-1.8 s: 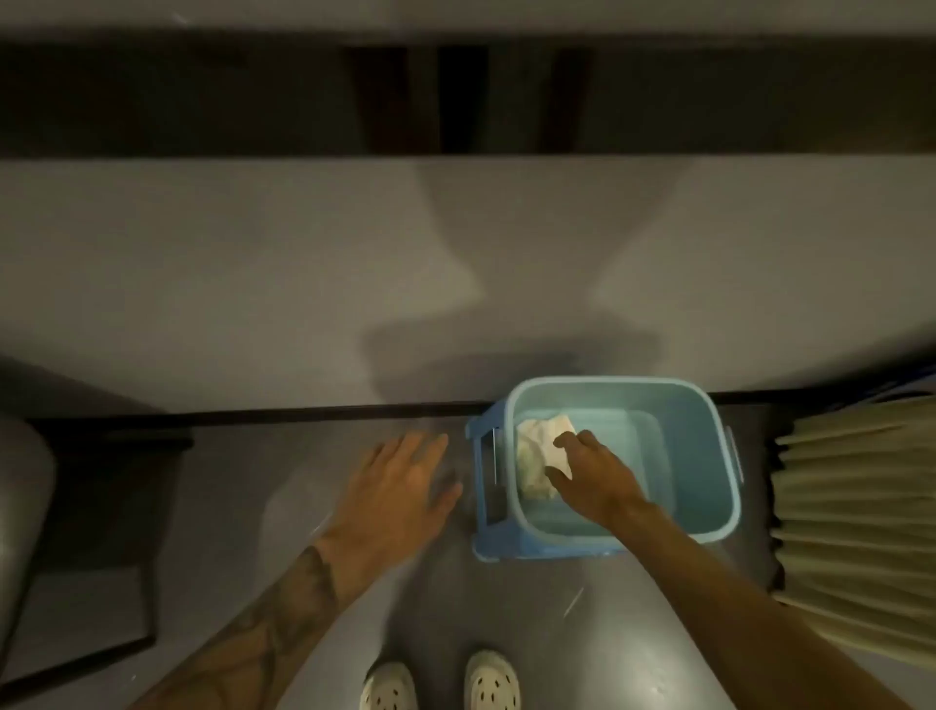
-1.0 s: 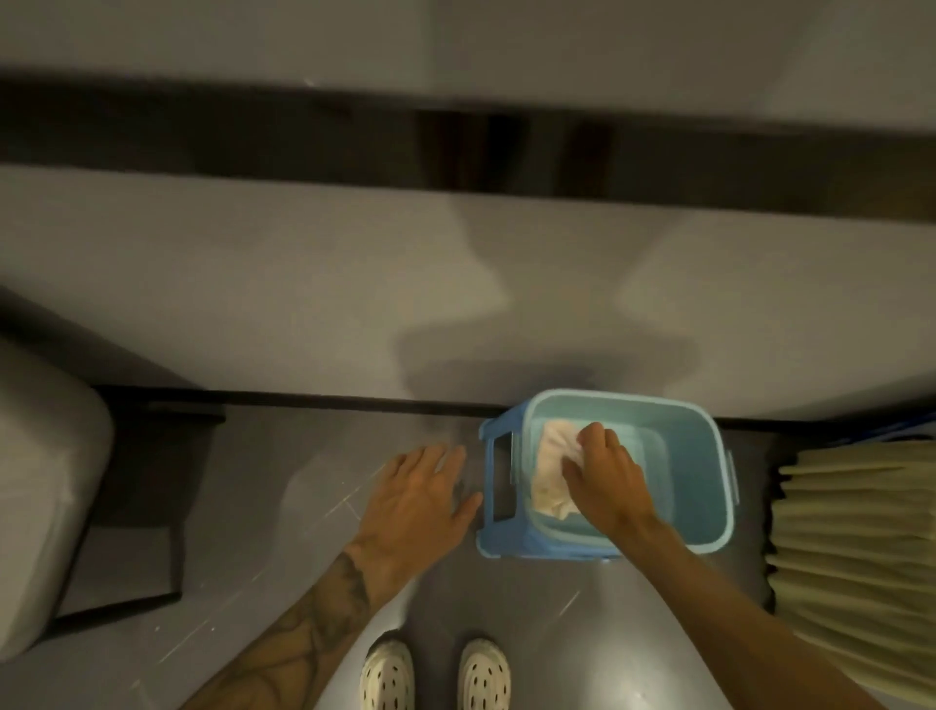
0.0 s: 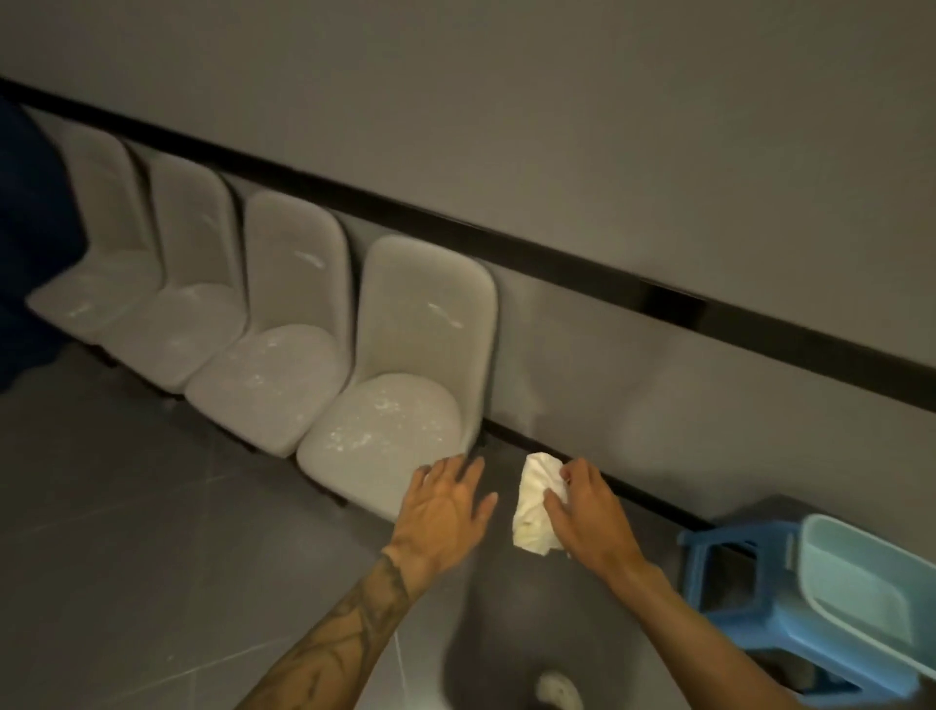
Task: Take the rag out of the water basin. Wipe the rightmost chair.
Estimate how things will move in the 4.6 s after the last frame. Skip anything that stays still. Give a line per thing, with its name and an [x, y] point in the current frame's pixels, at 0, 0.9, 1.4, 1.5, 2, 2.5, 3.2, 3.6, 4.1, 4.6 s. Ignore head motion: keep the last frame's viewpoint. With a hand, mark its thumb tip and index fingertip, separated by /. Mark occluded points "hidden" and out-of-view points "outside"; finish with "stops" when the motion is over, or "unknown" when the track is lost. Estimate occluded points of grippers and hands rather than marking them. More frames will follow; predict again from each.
white rag: [538, 502] [392, 393] [401, 434] [406, 439] [423, 451] [439, 440] [435, 436] [437, 434] [421, 426] [408, 422]
left hand: [490, 489]/[477, 449] [323, 375]/[331, 357] [334, 399]/[346, 385] [342, 399]/[352, 388] [359, 396]/[361, 394] [359, 395]/[362, 393] [356, 396]/[362, 394] [355, 395]/[362, 394] [354, 396]/[359, 394] [348, 398]/[358, 392]
right hand: [549, 492]/[561, 480] [398, 390]/[413, 387] [402, 433]/[414, 435] [409, 436]/[420, 438] [427, 443]/[438, 447] [443, 432]/[450, 438] [439, 428]/[448, 432] [442, 425]/[450, 430] [426, 418]/[436, 421] [411, 413]/[420, 416]

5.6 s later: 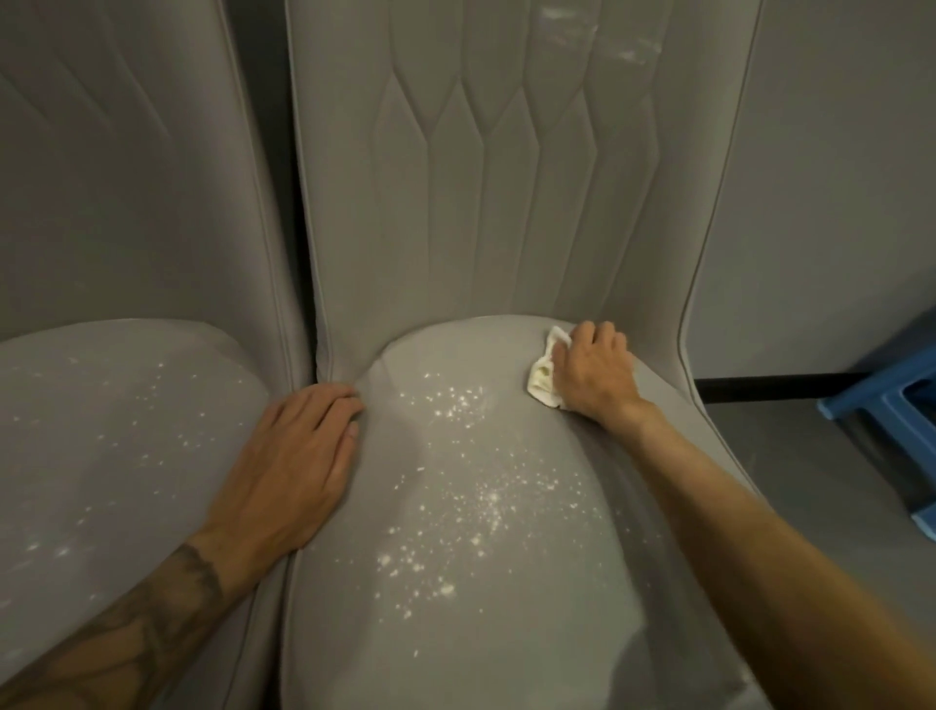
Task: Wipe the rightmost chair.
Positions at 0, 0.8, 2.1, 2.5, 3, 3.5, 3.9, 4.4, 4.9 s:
white rag: [550, 369] [527, 368] [392, 449] [370, 451] [466, 403] [530, 401] [570, 406] [542, 417] [560, 472]
left hand: [346, 431]/[354, 414] [342, 430]/[353, 414] [310, 455]/[308, 412] [311, 460]/[317, 418] stops
right hand: [571, 341]/[586, 340] [542, 340]/[559, 339] [384, 418]/[398, 411] [364, 421]/[380, 413] [473, 371]/[484, 364] [544, 364]/[551, 367] [590, 370]/[591, 381] [554, 385]/[564, 386] [566, 433]/[574, 437]

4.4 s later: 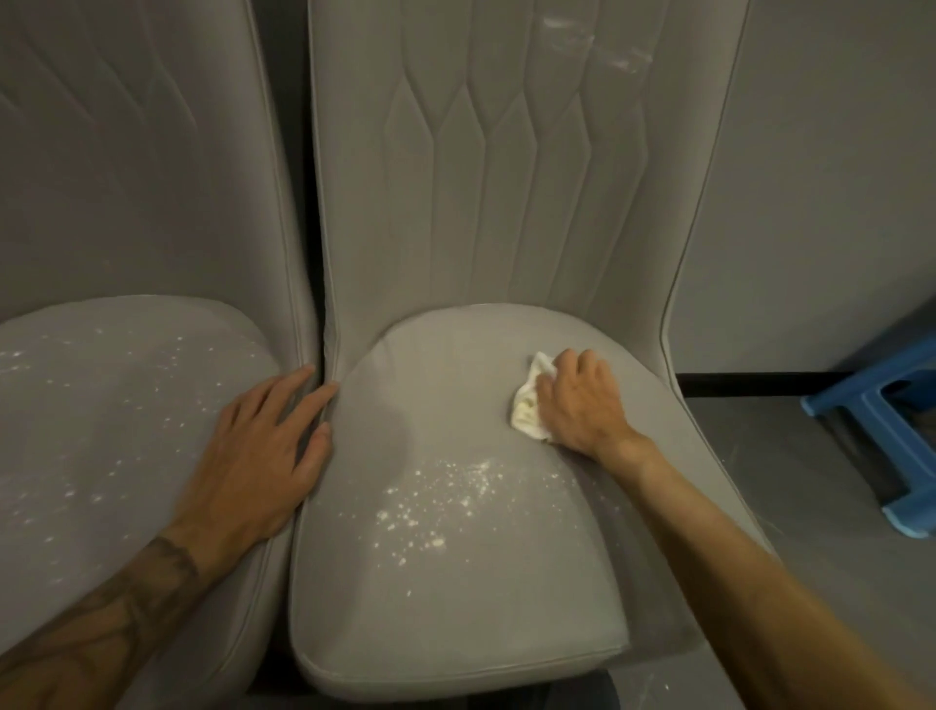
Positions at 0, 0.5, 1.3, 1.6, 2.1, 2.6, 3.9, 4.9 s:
white rag: [534, 398] [548, 447] [589, 477] [607, 469] [611, 537] [596, 490] [455, 463] [390, 476]
right hand: [545, 368]/[555, 371] [554, 412]/[562, 416] [590, 445]/[598, 450] [609, 441]/[614, 445] [615, 495]/[618, 503] [617, 454]/[620, 461] [458, 427]/[469, 426] [386, 441]/[401, 436]

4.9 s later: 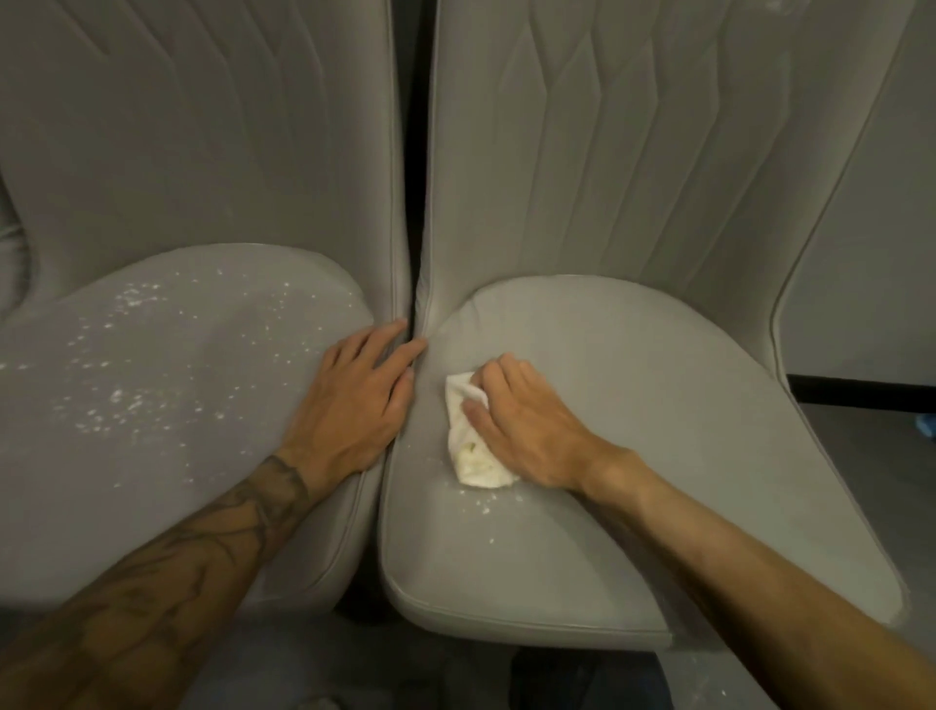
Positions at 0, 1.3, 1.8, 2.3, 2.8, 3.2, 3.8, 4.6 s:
white rag: [474, 432] [448, 449] [453, 577] [415, 592] [476, 593] [465, 597] [536, 465] [607, 300]
left hand: [407, 374]/[415, 346] [378, 393]/[395, 370] [381, 394]/[395, 373] [392, 394]/[395, 376] [414, 446]/[406, 405] [416, 447]/[408, 405] [422, 444]/[412, 406] [451, 340]/[442, 344]
right hand: [473, 397]/[486, 395] [455, 404]/[469, 403] [466, 521]/[473, 523] [434, 544]/[450, 543] [504, 549]/[518, 552] [490, 549]/[504, 549] [556, 433]/[572, 428] [626, 283]/[648, 288]

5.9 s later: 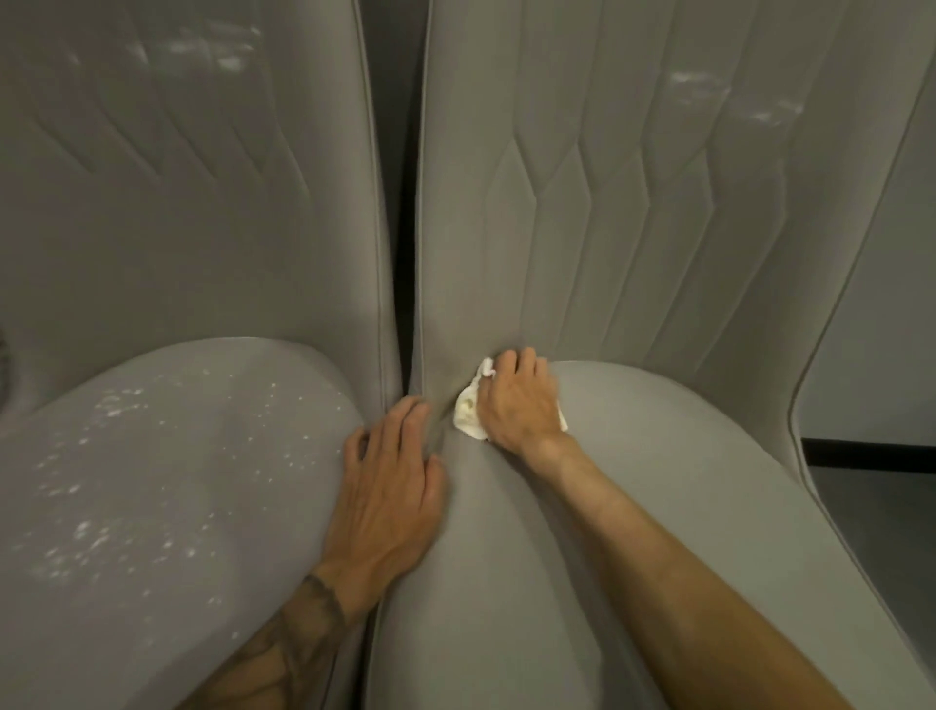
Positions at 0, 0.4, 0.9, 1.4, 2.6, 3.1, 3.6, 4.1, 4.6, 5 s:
white rag: [477, 400] [507, 392] [506, 390] [571, 385] [679, 168] [695, 147] [745, 22] outside [679, 122] [668, 168]
left hand: [425, 460]/[424, 410] [415, 475]/[421, 414] [417, 473]/[421, 419] [417, 474]/[420, 416] [484, 98]/[469, 18] [480, 103]/[467, 18] [481, 106]/[470, 12] stops
right hand: [493, 371]/[506, 368] [519, 364]/[527, 365] [525, 362]/[522, 362] [594, 360]/[596, 367] [699, 154]/[711, 123] [711, 125]/[721, 97] outside outside [687, 103]/[703, 68] [677, 147]/[694, 117]

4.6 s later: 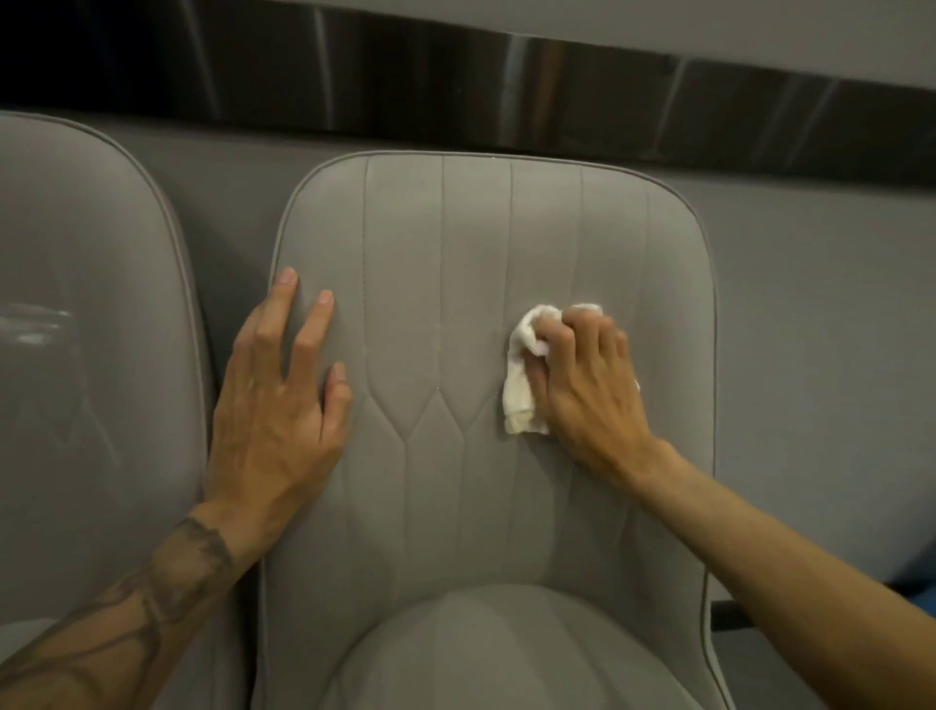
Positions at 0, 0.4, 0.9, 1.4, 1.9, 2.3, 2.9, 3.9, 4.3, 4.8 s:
white rag: [529, 366] [528, 404] [554, 372] [572, 327] [537, 439] [506, 515] [487, 366] [472, 303] [440, 301] [405, 267]
right hand: [533, 351]/[541, 324] [533, 384]/[542, 362] [560, 354]/[567, 333] [593, 305]/[608, 291] [550, 422]/[563, 399] [515, 502]/[521, 474] [500, 346]/[526, 327] [482, 282]/[499, 262] [451, 274]/[468, 258] [419, 242]/[442, 231]

